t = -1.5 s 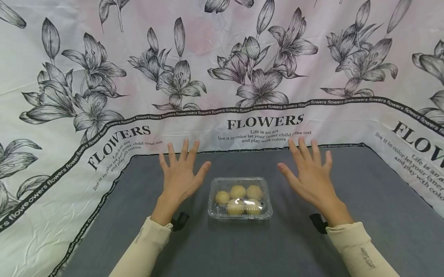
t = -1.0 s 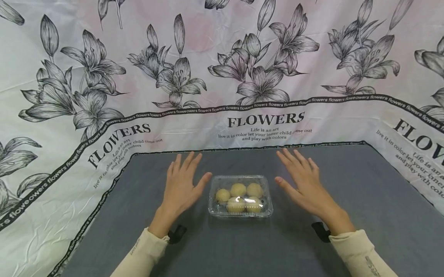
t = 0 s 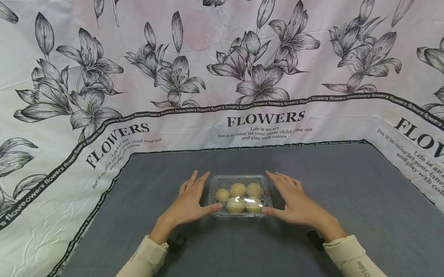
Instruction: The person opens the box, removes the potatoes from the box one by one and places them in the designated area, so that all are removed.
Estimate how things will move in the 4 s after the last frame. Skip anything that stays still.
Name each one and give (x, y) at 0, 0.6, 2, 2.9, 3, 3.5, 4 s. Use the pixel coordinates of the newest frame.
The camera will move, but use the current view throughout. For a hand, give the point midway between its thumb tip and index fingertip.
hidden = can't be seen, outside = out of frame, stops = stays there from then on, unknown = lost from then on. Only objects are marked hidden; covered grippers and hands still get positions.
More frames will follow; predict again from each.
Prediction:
small yellow potato: (253, 205) (253, 205) (252, 196) stops

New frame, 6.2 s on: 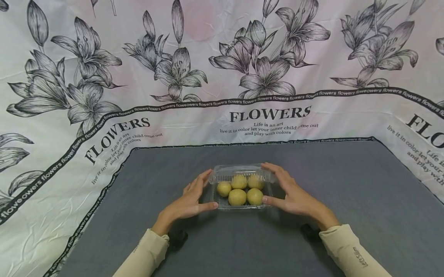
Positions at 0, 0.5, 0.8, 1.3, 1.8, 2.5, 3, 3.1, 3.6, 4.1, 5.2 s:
clear plastic clamshell box: (241, 187) (241, 186) (241, 185) (241, 183) (241, 180) stops
right hand: (265, 181) (266, 173) (267, 171) (267, 166) (268, 159) (267, 154) (265, 152) (264, 152) (263, 156) (266, 162) (259, 187)

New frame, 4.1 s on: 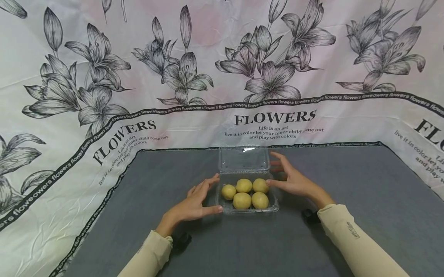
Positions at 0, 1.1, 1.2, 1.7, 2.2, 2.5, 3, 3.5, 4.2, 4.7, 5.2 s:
right hand: (271, 166) (264, 190) (263, 191) (262, 196) (260, 198) (260, 198) (259, 199) (257, 199) (259, 199) (259, 194) (261, 193)

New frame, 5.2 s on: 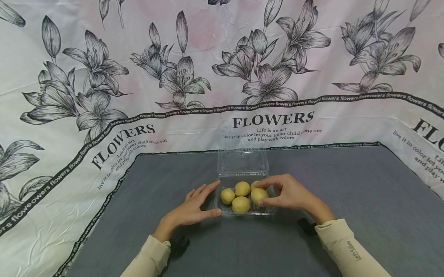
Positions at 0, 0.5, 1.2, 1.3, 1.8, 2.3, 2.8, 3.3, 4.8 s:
small yellow potato: (259, 196) (264, 192) (274, 184) (276, 184) (283, 181) (290, 185) (292, 188) stops
right hand: (259, 195) (264, 190) (274, 183) (276, 182) (283, 180) (289, 182) stops

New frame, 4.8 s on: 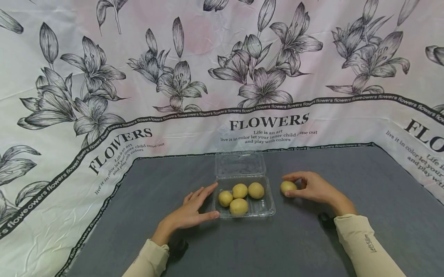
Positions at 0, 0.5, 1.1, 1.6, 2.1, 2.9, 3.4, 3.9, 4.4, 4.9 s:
right hand: (287, 185) (286, 179) (278, 179) (266, 184) (258, 189) (256, 191) (256, 194) (255, 194) stops

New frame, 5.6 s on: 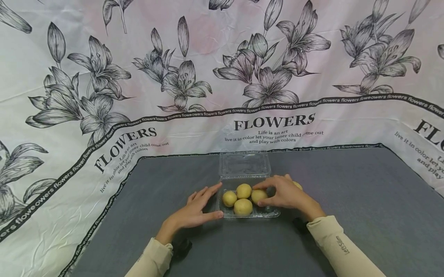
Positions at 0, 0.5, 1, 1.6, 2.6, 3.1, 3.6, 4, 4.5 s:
small yellow potato: (259, 197) (260, 193) (264, 189) (276, 180) (298, 173) (306, 173) (313, 175) (312, 182) (311, 187)
right hand: (259, 196) (259, 192) (263, 189) (276, 179) (297, 172) (305, 172) (312, 173) (311, 179) (310, 184)

